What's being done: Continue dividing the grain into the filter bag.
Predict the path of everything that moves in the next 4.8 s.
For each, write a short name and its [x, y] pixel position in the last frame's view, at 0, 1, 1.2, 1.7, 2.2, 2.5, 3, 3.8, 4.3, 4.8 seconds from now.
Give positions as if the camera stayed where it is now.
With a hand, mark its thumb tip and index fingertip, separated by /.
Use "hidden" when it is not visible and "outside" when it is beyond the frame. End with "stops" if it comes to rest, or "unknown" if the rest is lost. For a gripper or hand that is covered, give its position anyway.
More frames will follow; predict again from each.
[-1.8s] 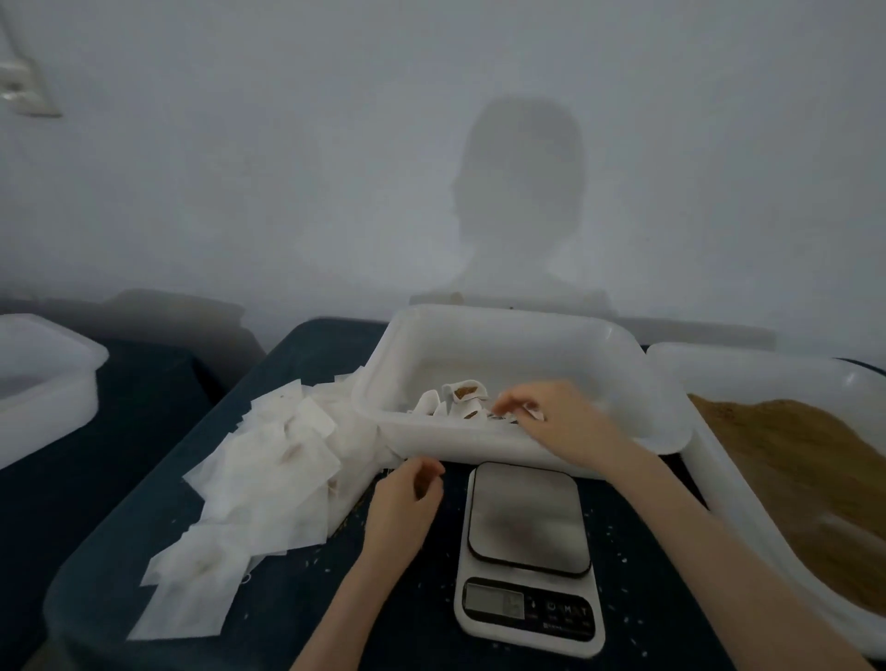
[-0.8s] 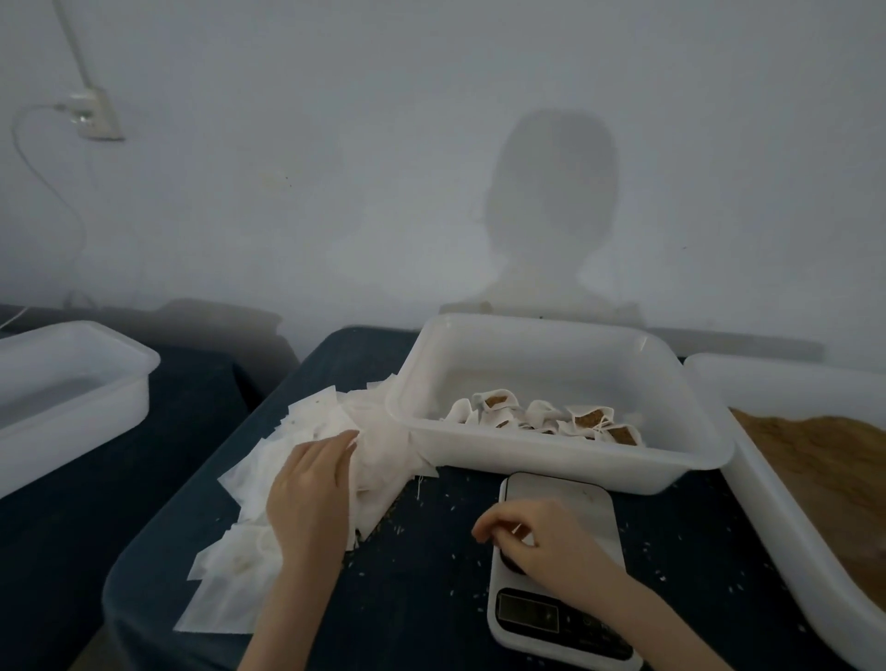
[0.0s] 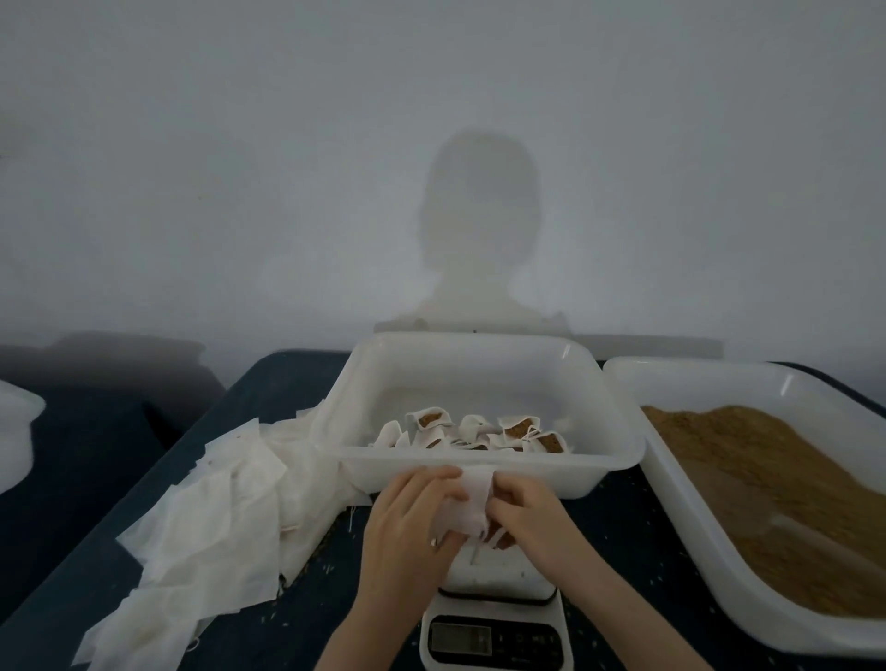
white drawstring filter bag: [467, 504] [519, 495] [519, 495] [548, 491] [581, 493] [580, 500] [591, 519] [563, 503] [542, 496] [544, 508]
clear plastic scoop: [768, 519] [768, 519] [768, 519] [768, 519] [769, 514] [773, 526] [730, 459] [718, 425] [701, 503] [679, 508]
left hand: [475, 521]/[469, 496] [522, 520]/[512, 485] [527, 519]/[518, 489] [543, 512]/[537, 505] [586, 520]/[582, 507] [584, 520]/[580, 510] [603, 521]/[597, 492] [574, 521]/[576, 507] [562, 521]/[548, 505] [556, 535]/[546, 508]
right hand: [475, 500]/[455, 495] [539, 484]/[515, 470] [533, 498]/[520, 493] [592, 470]/[582, 473] [779, 540]/[775, 525] [790, 544]/[791, 532] [724, 464]/[741, 475] [734, 444]/[722, 408] [747, 513]/[688, 475] [720, 502]/[663, 467]

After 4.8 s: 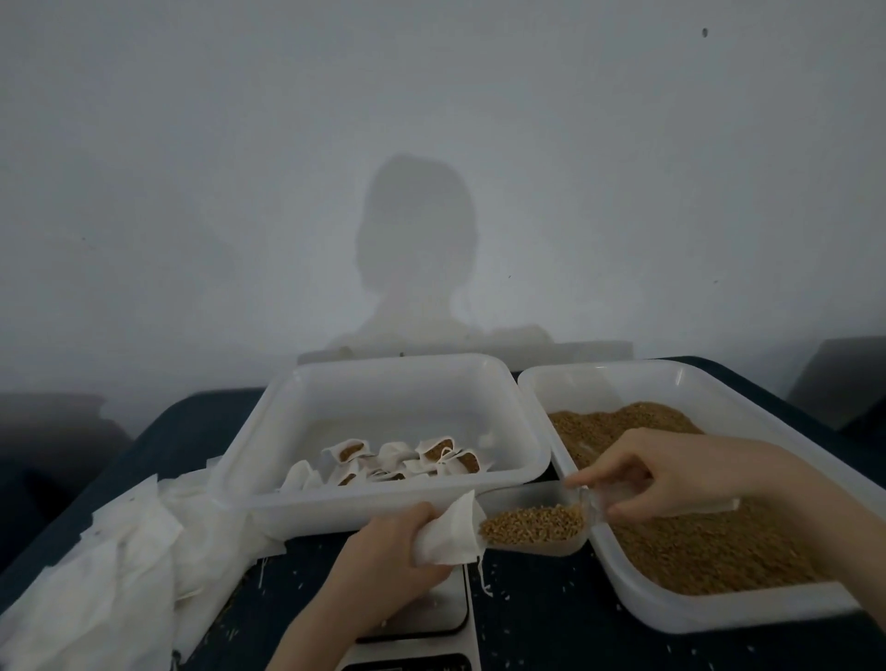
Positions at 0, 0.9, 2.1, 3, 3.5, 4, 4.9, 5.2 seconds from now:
white drawstring filter bag: [451, 533] [457, 525] [401, 551] [391, 553] [391, 553] [391, 553] [368, 498] [402, 412]
clear plastic scoop: [561, 517] [509, 470] [640, 503] [638, 514] stops
left hand: [460, 560]/[452, 532] [494, 544]/[465, 527] [400, 564]/[410, 538] [296, 540]/[313, 534] [296, 546]/[307, 540] [297, 547]/[309, 540] [309, 548]/[318, 545] [309, 550]/[318, 545]
right hand: [596, 507]/[548, 478] [520, 436]/[495, 422] [645, 510]/[657, 500] [516, 523]/[499, 524] [514, 527]/[498, 528] [507, 534]/[491, 534] [374, 463]/[362, 463] [396, 387]/[379, 393]

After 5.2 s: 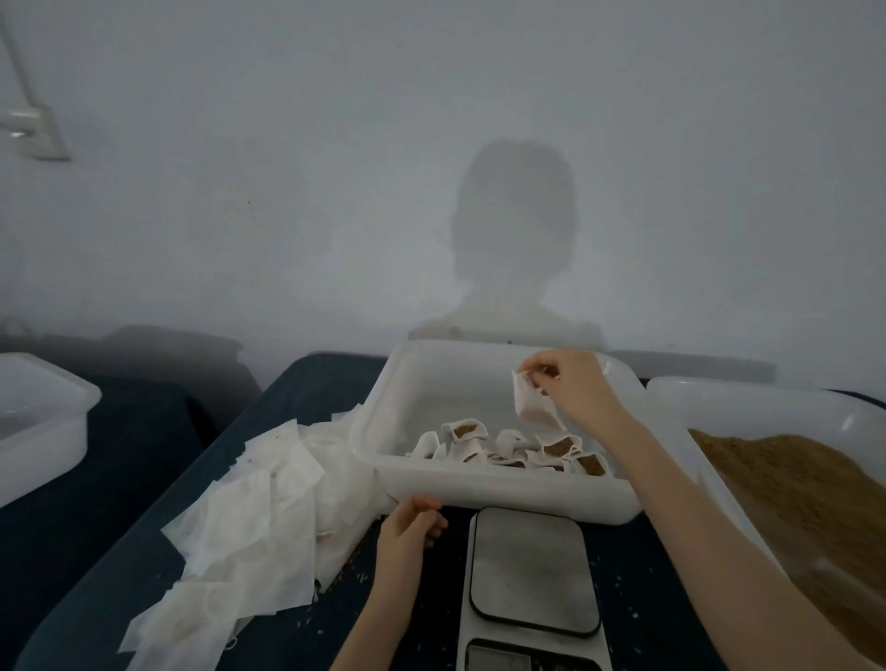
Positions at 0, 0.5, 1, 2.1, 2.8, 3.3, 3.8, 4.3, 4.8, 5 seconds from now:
white drawstring filter bag: [534, 401] [513, 442] [509, 429] stops
white drawstring filter bag: [295, 470] [295, 470] [295, 470] [334, 469] [447, 510] [499, 558] [542, 534] [537, 542] [543, 548] [544, 546]
left hand: [432, 518]/[442, 516] [432, 520]/[444, 517] [364, 493]/[372, 483] [333, 446]/[341, 449] [463, 464]/[459, 461] [498, 491]/[508, 492] [594, 611]/[542, 463] [556, 558]/[540, 489] [568, 569]/[548, 491] [567, 563]/[547, 489]
right hand: [532, 375]/[516, 379] [511, 426]/[501, 433] [453, 466]/[438, 472] [465, 565]/[448, 570] [460, 504]/[452, 483] [522, 518]/[509, 514] [534, 506]/[560, 545] [552, 515]/[544, 523] [548, 552]/[541, 535] [546, 553]/[551, 544]

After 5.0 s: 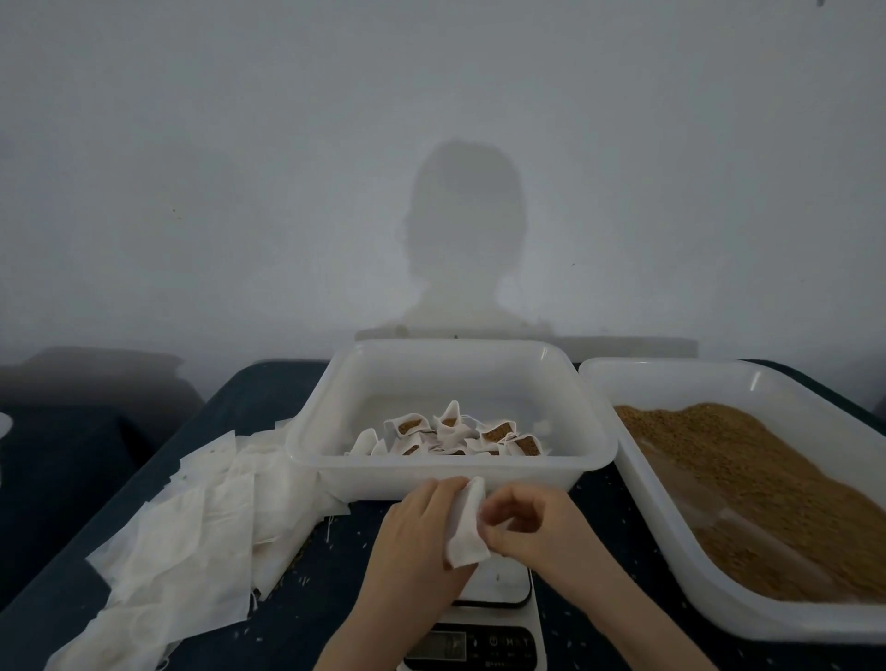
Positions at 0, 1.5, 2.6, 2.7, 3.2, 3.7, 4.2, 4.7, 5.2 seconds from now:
white drawstring filter bag: [467, 524] [495, 500] [531, 520] [533, 514] [557, 493] [585, 493] [588, 491] [586, 481] [552, 470]
clear plastic scoop: [720, 515] [720, 515] [720, 515] [720, 515] [718, 510] [716, 506] [801, 497] [707, 439] [682, 438]
left hand: [493, 539]/[474, 471] [488, 507]/[482, 496] [547, 547]/[534, 505] [547, 545]/[534, 503] [563, 528]/[555, 503] [586, 524]/[575, 483] [588, 526]/[578, 483] [587, 514]/[574, 476] [560, 505]/[545, 469]
right hand: [470, 531]/[473, 522] [506, 515]/[486, 486] [537, 530]/[541, 531] [543, 523]/[533, 518] [612, 474]/[594, 471] [744, 549]/[733, 526] [836, 495]/[841, 492] [720, 460]/[729, 472] [715, 466]/[692, 443]

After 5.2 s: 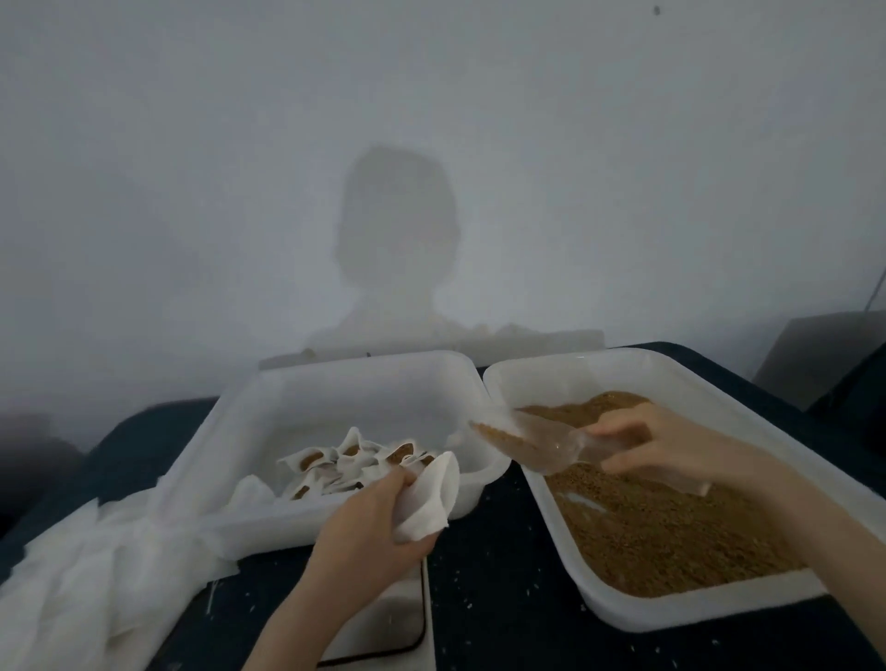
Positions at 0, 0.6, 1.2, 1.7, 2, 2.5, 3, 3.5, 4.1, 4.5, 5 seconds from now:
white drawstring filter bag: [428, 498] [391, 514] [411, 530] [431, 542] [432, 529] [423, 514] [429, 517] [459, 517] [460, 504] [453, 486] [451, 491]
clear plastic scoop: [554, 444] [504, 501] [500, 519] [501, 517] [481, 481] [465, 460] [634, 439] [640, 475] [580, 454] [596, 430] [547, 470]
left hand: [445, 531]/[427, 495] [402, 537]/[383, 495] [443, 545]/[423, 507] [462, 554]/[451, 513] [472, 533]/[447, 503] [459, 516]/[424, 494] [468, 531]/[430, 497] [491, 530]/[458, 494] [493, 517]/[462, 481] [485, 500]/[454, 470] [480, 515]/[450, 469]
right hand: [592, 466]/[569, 446] [559, 516]/[520, 494] [552, 522]/[516, 514] [547, 500]/[528, 513] [521, 412]/[470, 411] [511, 394]/[492, 425] [669, 436]/[654, 419] [680, 463]/[674, 467] [595, 451]/[616, 469] [632, 448]/[618, 422] [601, 476]/[565, 448]

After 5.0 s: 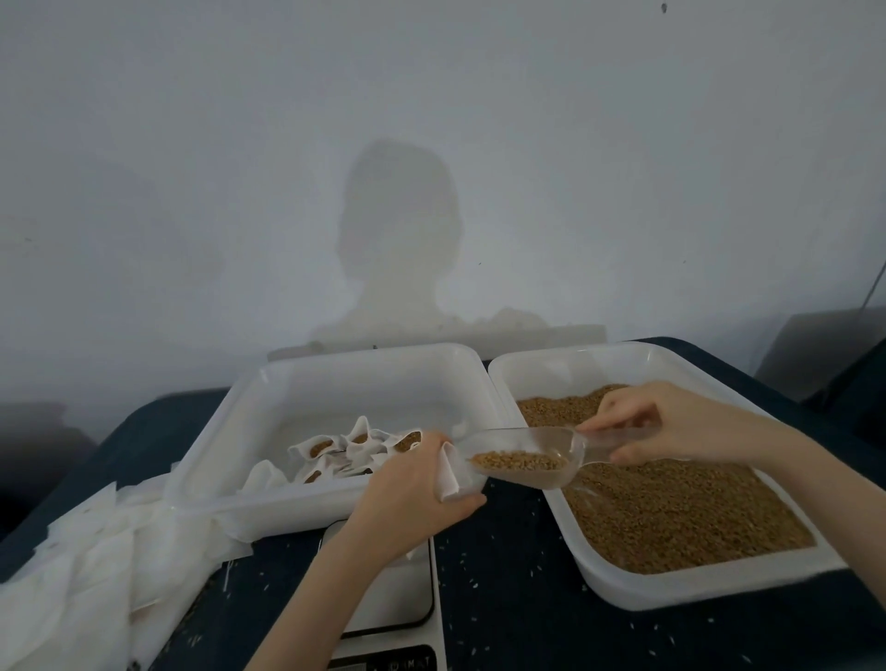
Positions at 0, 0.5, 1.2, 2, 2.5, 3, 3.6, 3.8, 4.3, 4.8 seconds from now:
white drawstring filter bag: [458, 475] [455, 478] [457, 483] [464, 473] [430, 472] [390, 537] [372, 538] stops
clear plastic scoop: [551, 455] [551, 450] [537, 457] [516, 430] [587, 434] [615, 477] [600, 492] stops
left hand: [487, 497]/[457, 454] [491, 505]/[459, 459] [502, 511]/[468, 459] [506, 492]/[466, 452] [451, 465]/[443, 460] [371, 529]/[388, 515] [287, 528]/[300, 531] [282, 533]/[295, 539] [272, 535]/[288, 540] [279, 537]/[295, 537]
right hand: [603, 461]/[569, 433] [601, 452]/[567, 423] [573, 451]/[544, 430] [551, 389]/[511, 378] [631, 456]/[604, 427] [645, 489]/[647, 493] [457, 517]/[444, 522] [469, 521]/[456, 533] [468, 524]/[456, 531] [463, 531]/[450, 534]

